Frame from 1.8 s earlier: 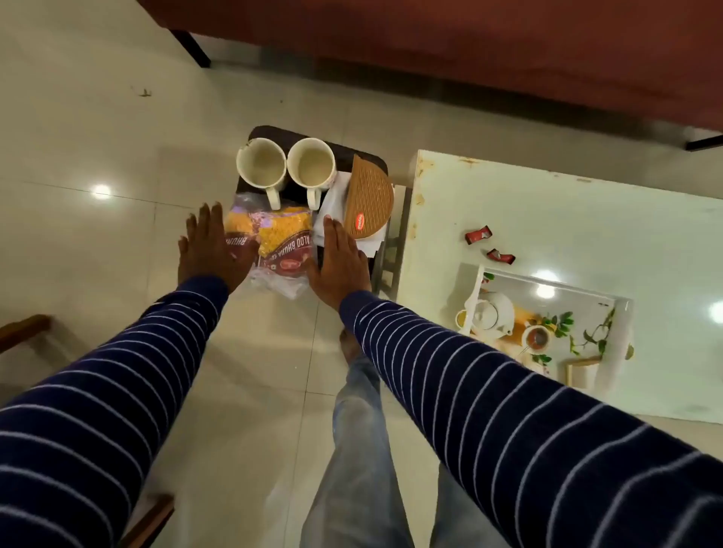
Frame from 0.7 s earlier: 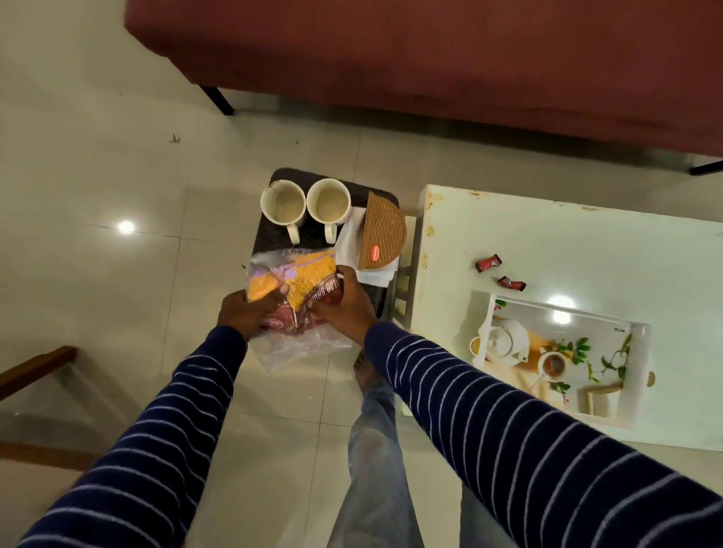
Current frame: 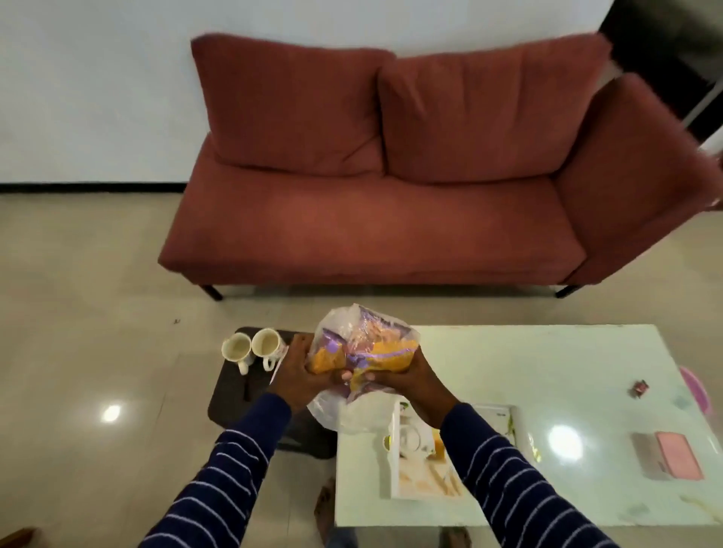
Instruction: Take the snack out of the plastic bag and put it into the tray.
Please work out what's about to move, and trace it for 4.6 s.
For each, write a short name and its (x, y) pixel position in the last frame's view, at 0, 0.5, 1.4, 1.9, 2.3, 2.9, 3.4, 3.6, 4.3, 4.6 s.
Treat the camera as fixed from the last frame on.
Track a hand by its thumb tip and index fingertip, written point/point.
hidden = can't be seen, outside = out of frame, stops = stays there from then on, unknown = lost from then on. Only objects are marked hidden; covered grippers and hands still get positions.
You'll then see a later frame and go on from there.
clear zip bag with red seal: (361, 364) (567, 348) outside outside outside outside outside outside outside outside
red and yellow aloo bhujia packet: (382, 350) (607, 340) hidden hidden hidden hidden hidden hidden hidden hidden
red and yellow aloo bhujia packet: (329, 356) (521, 365) hidden hidden hidden hidden hidden hidden hidden hidden
left hand: (351, 381)/(326, 342) (467, 300)/(488, 313) outside/(717, 55) outside outside outside outside outside outside outside
right hand: (368, 383)/(380, 343) (607, 381)/(584, 324) outside/(704, 286) outside outside outside outside outside outside outside

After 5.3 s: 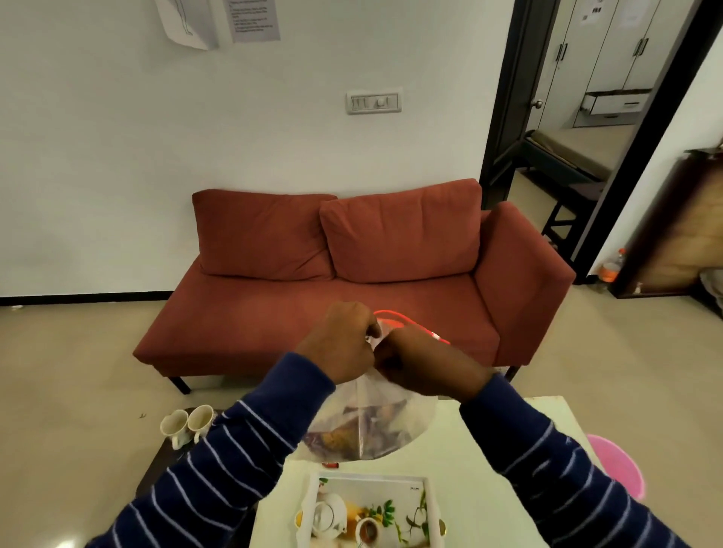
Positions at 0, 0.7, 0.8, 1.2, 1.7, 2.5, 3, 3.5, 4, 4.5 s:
clear zip bag with red seal: (371, 409) (370, 413) (370, 416) (322, 426) (271, 446) (267, 522) (281, 512) (280, 526) (264, 529) (269, 535)
red and yellow aloo bhujia packet: hidden hidden hidden (366, 387) (361, 413) (333, 482) (316, 471) stops
dark salted peanuts packet: hidden hidden hidden hidden (276, 465) (275, 534) (297, 518) (320, 502) (341, 487) (344, 511)
red and yellow aloo bhujia packet: hidden hidden hidden hidden (282, 456) (280, 525) (276, 519) (275, 523) stops
left hand: (363, 337)/(378, 328) (337, 359)/(358, 352) (332, 363)/(351, 355) (279, 398)/(298, 376) (226, 473)/(245, 443) (234, 545)/(246, 514) outside/(266, 521) outside/(275, 531) outside/(234, 521) outside/(242, 530)
right hand: (381, 362)/(381, 372) (348, 400)/(352, 394) (351, 404)/(350, 404) (387, 388)/(372, 370) (368, 421)/(370, 416) (341, 492)/(354, 487) (275, 526)/(274, 526) outside (315, 480)/(319, 472) (330, 508)/(337, 491)

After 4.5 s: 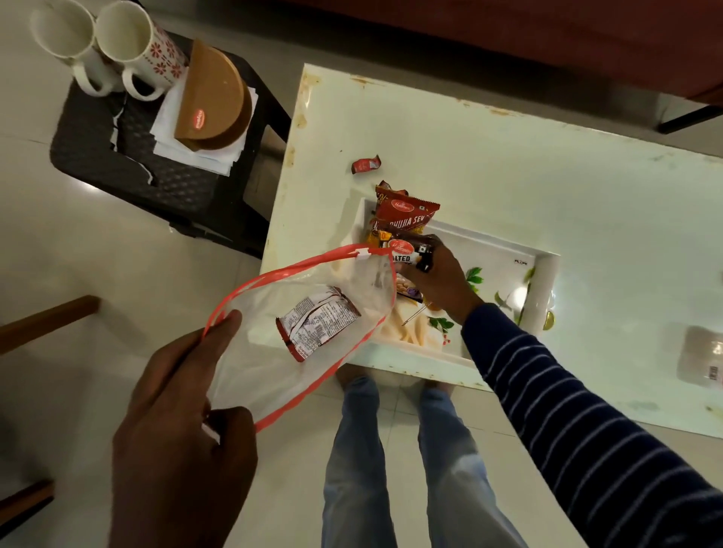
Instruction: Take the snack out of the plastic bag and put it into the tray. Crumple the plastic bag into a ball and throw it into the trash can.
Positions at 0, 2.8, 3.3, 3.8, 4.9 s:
clear zip bag with red seal: (299, 333) hidden hidden (303, 249) hidden
red and yellow aloo bhujia packet: (319, 322) hidden (384, 306) stops

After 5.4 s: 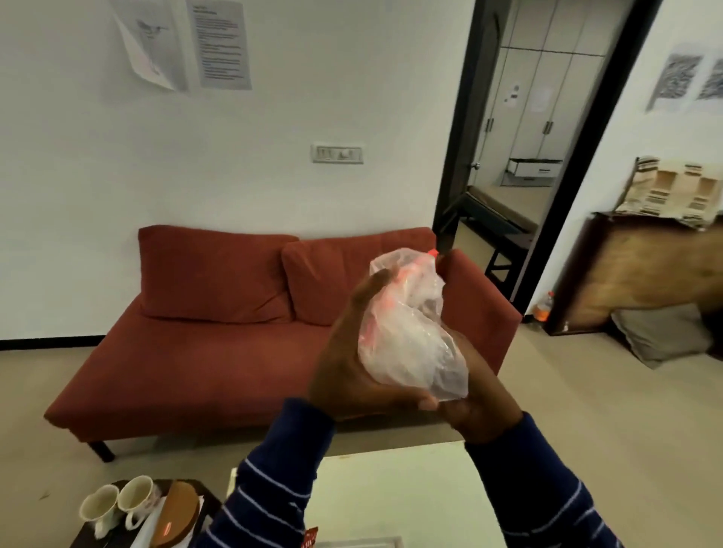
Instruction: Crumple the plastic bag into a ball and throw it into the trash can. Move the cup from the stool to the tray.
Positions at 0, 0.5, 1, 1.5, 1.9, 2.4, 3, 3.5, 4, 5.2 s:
clear zip bag with red seal: (409, 328) (540, 330) (621, 402) (635, 440) (597, 495) (562, 514) (562, 514) (562, 514) hidden hidden
left hand: (434, 377)/(388, 269) (607, 339)/(570, 305) (692, 405)/(677, 371) (714, 440)/(658, 390) (691, 514)/(675, 489) outside/(655, 524) outside outside/(449, 534) outside/(335, 531) outside/(47, 524)
right hand: (416, 322)/(409, 315) (657, 357)/(638, 322) (686, 407)/(681, 383) (683, 425)/(673, 418) (628, 481)/(626, 484) (606, 502)/(604, 500) (582, 515)/(577, 503) (541, 501)/(534, 481) (457, 487)/(450, 464) (179, 497)/(186, 479)

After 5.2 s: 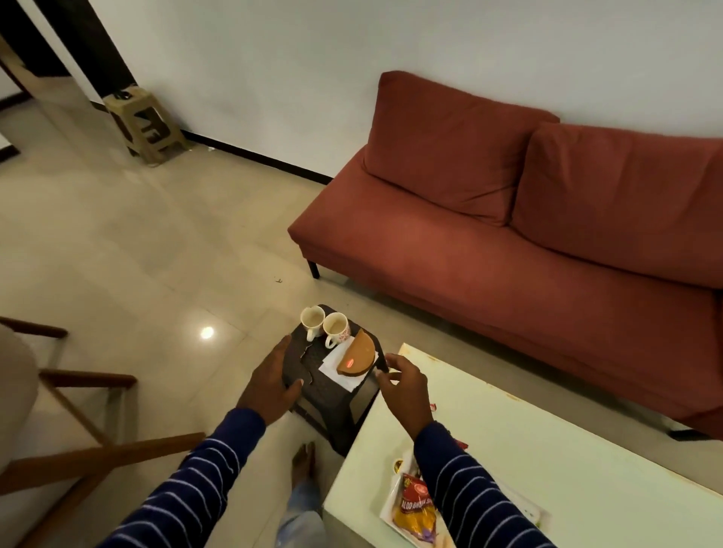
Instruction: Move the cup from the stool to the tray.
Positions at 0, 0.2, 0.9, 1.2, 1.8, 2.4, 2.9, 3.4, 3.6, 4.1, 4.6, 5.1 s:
white mug with red pattern: (313, 320) (313, 320) (314, 322) (311, 324) (342, 397) (504, 515) (513, 524) (517, 528) stops
left hand: (304, 383)/(288, 336) (283, 344)/(277, 307) (299, 331)/(322, 305) (305, 331)/(318, 307) (337, 409)/(355, 382) (492, 525)/(526, 499) outside/(523, 504) outside/(527, 506) outside/(518, 490) (373, 394)/(384, 371) (316, 325)/(343, 301) (321, 338)/(343, 319)
right hand: (377, 372)/(384, 357) (345, 347)/(349, 341) (303, 329)/(303, 333) (304, 331)/(301, 335) (342, 408)/(335, 410) (500, 537)/(493, 541) (540, 546)/(537, 541) (548, 547)/(544, 537) (551, 543)/(565, 533) (393, 425)/(401, 419) (328, 338)/(333, 338) (327, 341)/(326, 341)

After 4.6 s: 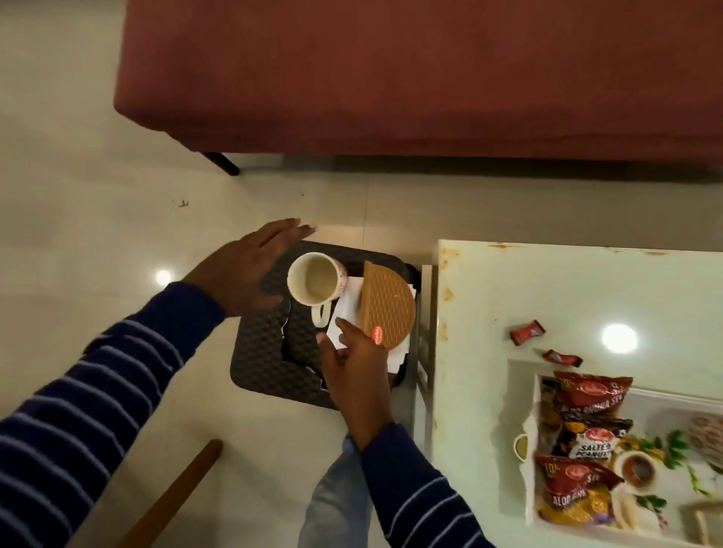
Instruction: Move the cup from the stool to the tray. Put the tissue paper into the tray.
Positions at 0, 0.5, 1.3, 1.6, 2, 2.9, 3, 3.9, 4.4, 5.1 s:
white mug with red pattern: (316, 279) (312, 284) (622, 457) outside outside outside outside outside stops
brown semicircular napkin holder: (386, 305) (386, 305) (386, 305) (386, 305) (386, 305) (386, 305) (386, 305) (386, 305) (386, 311) (352, 322)
left hand: (279, 304)/(308, 228) (301, 312)/(323, 257) (699, 539)/(661, 424) outside outside outside outside (512, 457)/(497, 427) (384, 292)/(384, 258) (344, 281)/(344, 273)
right hand: (320, 332)/(329, 318) (317, 321)/(314, 317) (722, 524)/outside outside outside outside outside (609, 486)/(621, 466) (413, 346)/(409, 351) (376, 342)/(397, 321)

